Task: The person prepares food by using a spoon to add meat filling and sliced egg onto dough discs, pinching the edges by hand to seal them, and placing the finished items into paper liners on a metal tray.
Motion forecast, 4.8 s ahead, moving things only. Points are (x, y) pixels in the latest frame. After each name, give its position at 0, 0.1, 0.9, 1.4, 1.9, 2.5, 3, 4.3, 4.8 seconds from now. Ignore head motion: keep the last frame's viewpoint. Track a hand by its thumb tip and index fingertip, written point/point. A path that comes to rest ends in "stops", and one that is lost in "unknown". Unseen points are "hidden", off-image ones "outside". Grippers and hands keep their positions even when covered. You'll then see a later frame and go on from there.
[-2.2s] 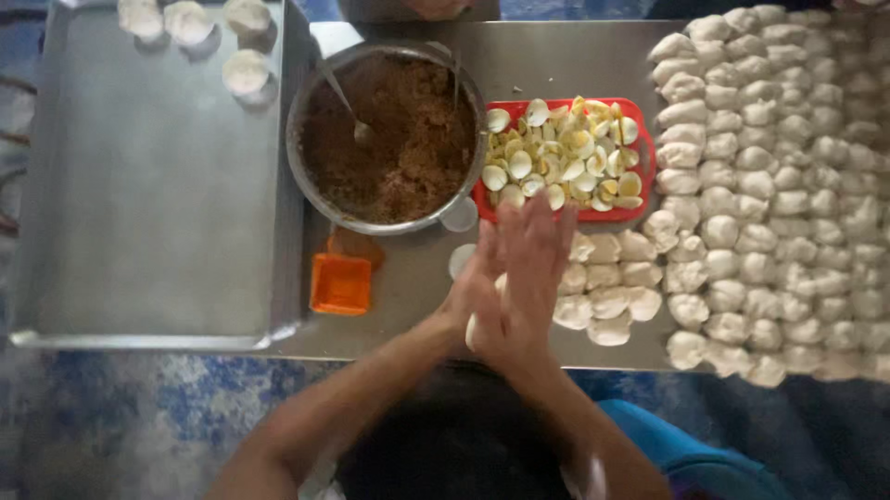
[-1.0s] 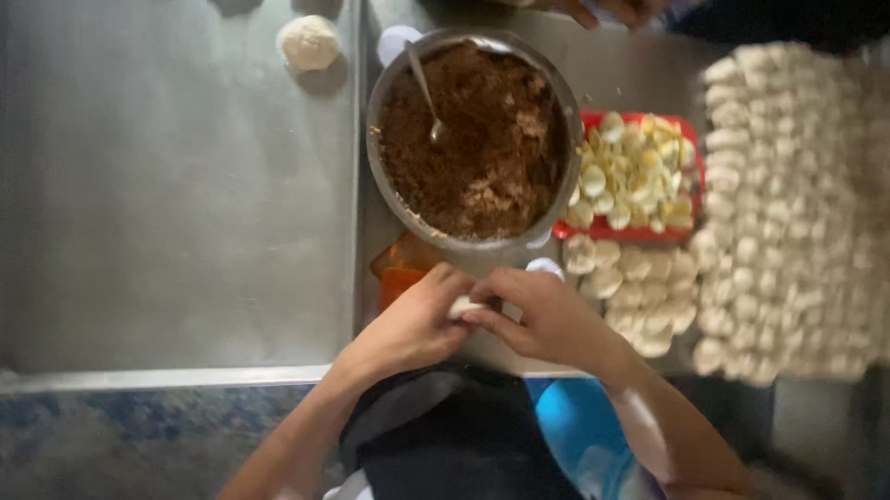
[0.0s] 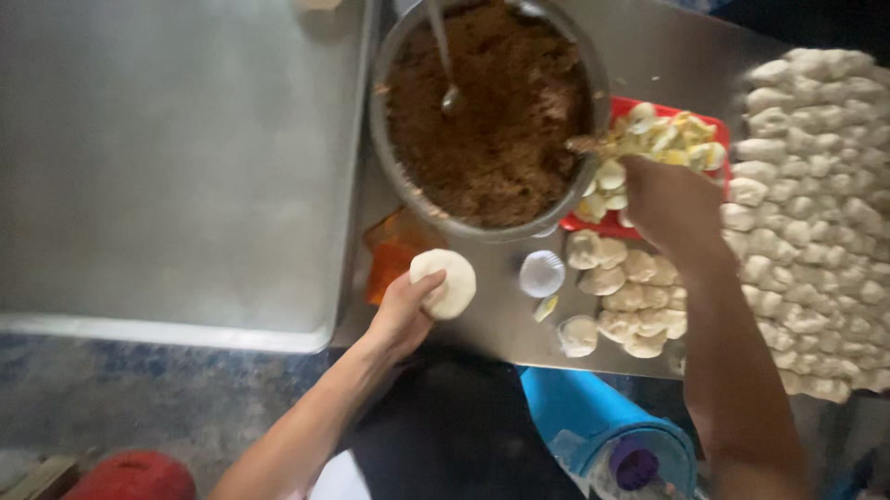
white dough disc / filled bun: (444, 283) (432, 274) (428, 274) (469, 197) (389, 230) (440, 217) (447, 217) (569, 300) (613, 409)
metal spoon: (592, 146) (570, 189) (477, 227) (499, 217) (475, 208) (464, 227) (516, 220) (575, 193) (575, 193)
left hand: (438, 276)/(449, 266) (433, 272)/(440, 258) (420, 261)/(435, 260) (437, 175)/(466, 169) (372, 207)/(390, 199) (414, 207)/(433, 196) (457, 211)/(451, 192) (576, 309)/(567, 288) (617, 415)/(611, 378)
right hand: (624, 190)/(617, 171) (587, 222)/(578, 191) (515, 245)/(503, 236) (518, 266)/(516, 234) (495, 244)/(489, 218) (501, 269)/(491, 235) (519, 276)/(521, 238) (547, 319)/(554, 302) (530, 302)/(541, 287)

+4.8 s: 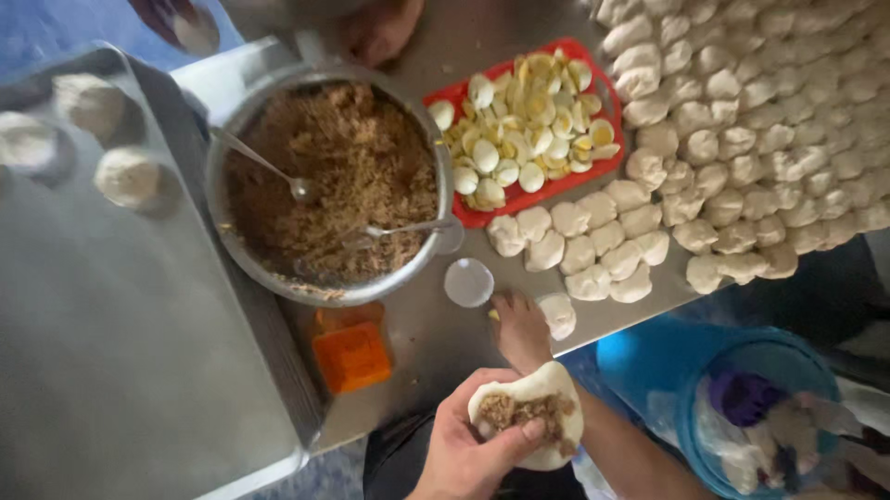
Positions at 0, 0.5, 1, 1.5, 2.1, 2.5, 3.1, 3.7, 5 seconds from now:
white dough disc / filled bun: (528, 415) (441, 299) (451, 317) (444, 338) (432, 316) (455, 331) (471, 341) (453, 323) (386, 355)
boiled egg slice: (495, 315) (511, 289) (443, 376) (428, 377) (414, 363) (432, 374) hidden hidden hidden
left hand: (531, 421)/(521, 381) (447, 314)/(447, 289) (446, 332)/(452, 305) (448, 356)/(447, 316) (443, 341)/(421, 304) (461, 361)/(449, 321) (456, 368)/(467, 327) (442, 358)/(433, 287) (318, 439)/(379, 354)
right hand: (489, 315)/(492, 296) (502, 294)/(505, 277) (477, 372)/(465, 347) (472, 359)/(465, 345) (467, 345)/(475, 326) (486, 351)/(492, 331) (486, 359)/(479, 328) (466, 359)/(467, 327) (410, 363)/(409, 330)

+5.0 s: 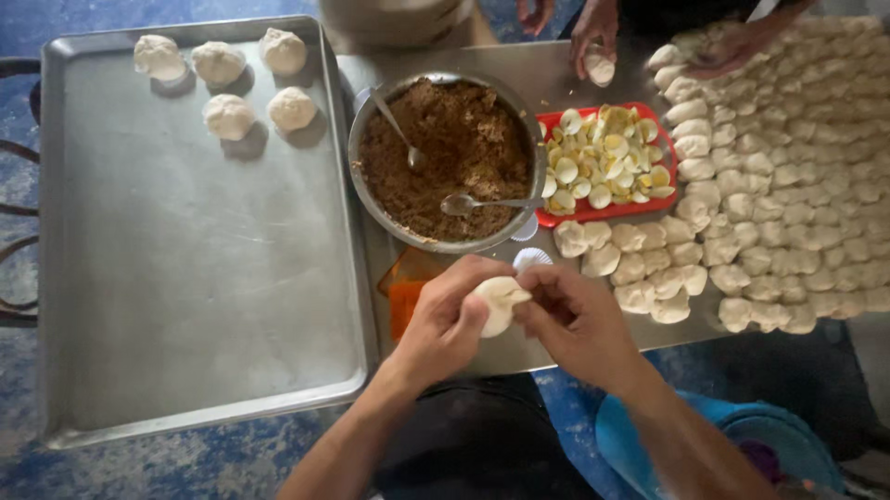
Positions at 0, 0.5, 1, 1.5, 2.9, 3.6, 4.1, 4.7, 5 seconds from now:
white dough disc / filled bun: (498, 304) (507, 272) (503, 290) (520, 329) (555, 320) (541, 341) stops
white dough disc / filled bun: hidden hidden hidden hidden hidden (633, 307) (644, 309) (496, 309) (553, 313)
white paper liner: (533, 261) (533, 261) (533, 261) (533, 261) (543, 285) (542, 343) stops
left hand: (483, 304)/(512, 278) (498, 277)/(504, 241) (493, 280)/(510, 263) (517, 327)/(525, 309) (522, 268)/(530, 281) (526, 287)/(512, 278) (514, 292)/(502, 271) (479, 251)/(512, 235) (534, 257)/(571, 234)
right hand: (519, 313)/(524, 281) (535, 282)/(543, 264) (522, 294)/(524, 280) (534, 345)/(533, 332) (543, 329)/(557, 302) (625, 326)/(641, 315) (624, 301)/(634, 292) (518, 304)/(537, 254) (544, 243)/(594, 218)

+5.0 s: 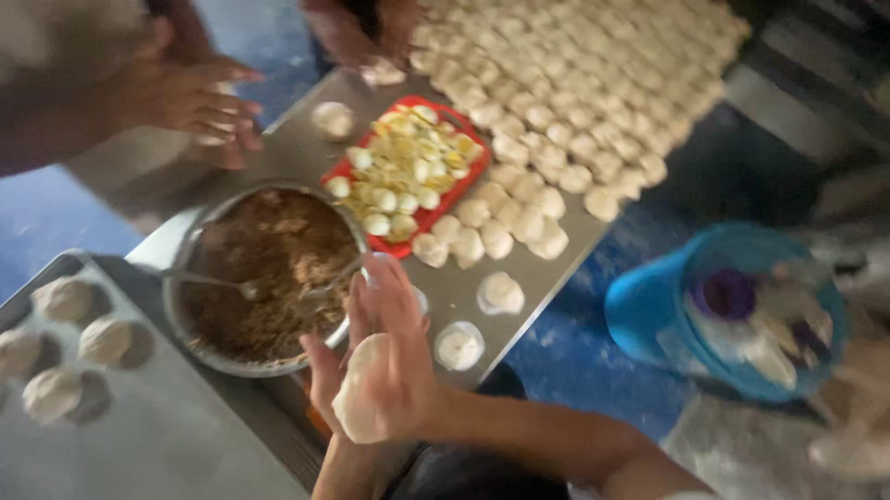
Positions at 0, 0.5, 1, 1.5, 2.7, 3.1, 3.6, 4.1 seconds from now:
white dough disc / filled bun: (364, 389) (371, 413) (415, 358) (373, 393) (345, 374) (331, 384) (290, 329) (275, 359)
metal spoon: (331, 285) (331, 285) (331, 285) (331, 285) (323, 347) (320, 330) (316, 318) (322, 323)
left hand: (306, 361)/(350, 294) (303, 341)/(348, 295) (396, 348)/(415, 339) (355, 398)/(376, 374) (341, 374)/(340, 361) (308, 386)/(325, 368) (260, 336)/(272, 318) (257, 359)/(258, 347)
right hand: (298, 348)/(335, 285) (380, 393)/(369, 362) (436, 346)/(434, 324) (361, 324)/(351, 307) (350, 331)/(350, 328) (358, 314)/(354, 309) (362, 323)/(344, 308) (371, 310)/(362, 311)

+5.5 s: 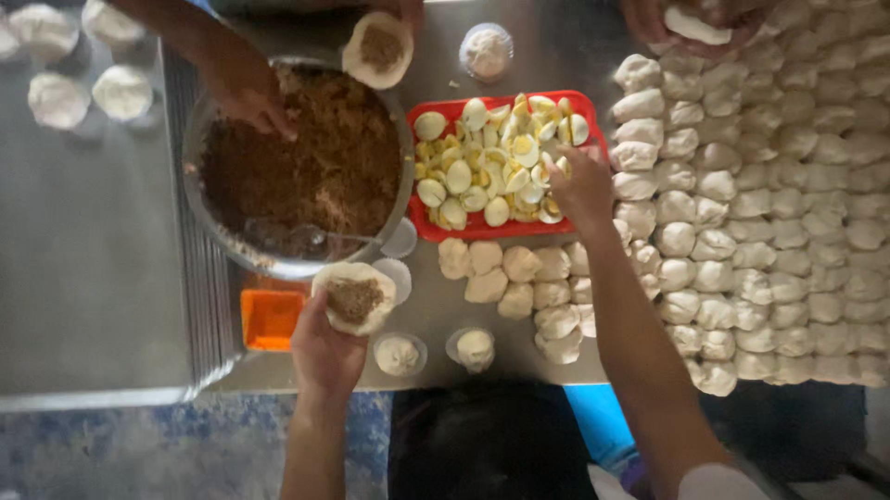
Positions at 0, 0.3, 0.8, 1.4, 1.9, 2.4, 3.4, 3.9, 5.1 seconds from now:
white dough disc / filled bun: (355, 297) (365, 323) (452, 274) (494, 247) (486, 244) (512, 252) (484, 277) (454, 272) (362, 326)
boiled egg slice: hidden (538, 165) (544, 198) (506, 257) (491, 240) (518, 256) (480, 272) (461, 279) hidden
left hand: (317, 292)/(338, 268) (334, 317)/(354, 297) (438, 260)/(451, 250) (506, 257)/(505, 232) (488, 249)/(489, 215) (512, 262)/(517, 224) (481, 289)/(499, 258) (440, 283)/(441, 239) (291, 375)/(320, 300)
right hand: (553, 164)/(560, 151) (537, 163)/(545, 152) (557, 198)/(555, 184) (530, 264)/(524, 247) (557, 247)/(552, 230) (549, 263)/(553, 235) (500, 290)/(498, 270) (480, 293)/(477, 274) (403, 320)/(404, 298)

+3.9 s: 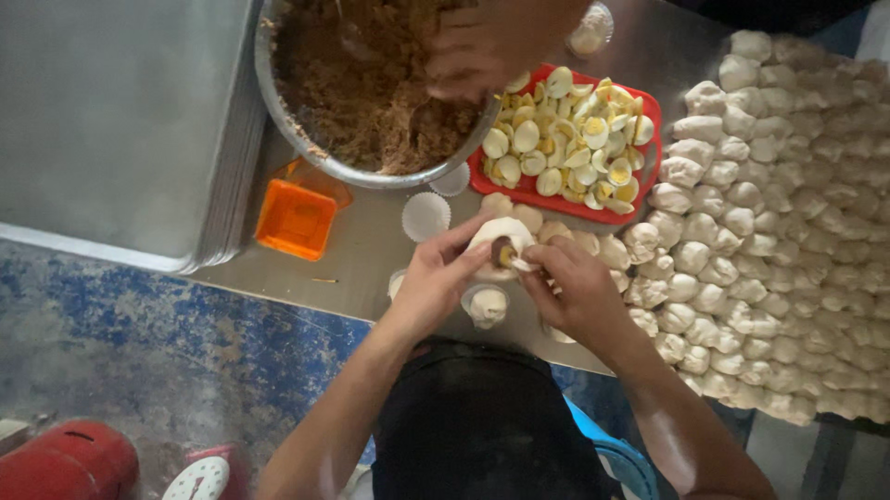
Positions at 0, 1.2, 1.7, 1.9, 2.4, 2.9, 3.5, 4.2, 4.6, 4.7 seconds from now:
white dough disc / filled bun: (502, 246) (434, 264) (381, 308) (434, 330) (600, 360) (626, 391) (519, 352) (430, 222) (542, 292) (555, 310)
white paper liner: (426, 217) (426, 217) (426, 217) (426, 217) (426, 217) (426, 217) (426, 217) (416, 217) (539, 307) (559, 328)
left hand: (487, 252)/(494, 212) (378, 285)/(418, 218) (344, 319)/(397, 283) (415, 322)/(462, 301) (598, 351)/(608, 334) (638, 381)/(633, 361) (522, 348)/(517, 317) (408, 196)/(448, 215) (426, 200)/(444, 200) (444, 228)/(438, 209)
right hand: (522, 273)/(527, 253) (459, 274)/(462, 254) (410, 317)/(420, 287) (458, 341)/(468, 314) (616, 374)/(621, 357) (636, 401)/(644, 386) (523, 388)/(540, 338) (425, 240)/(434, 210) (527, 303)/(563, 279) (544, 316)/(580, 294)

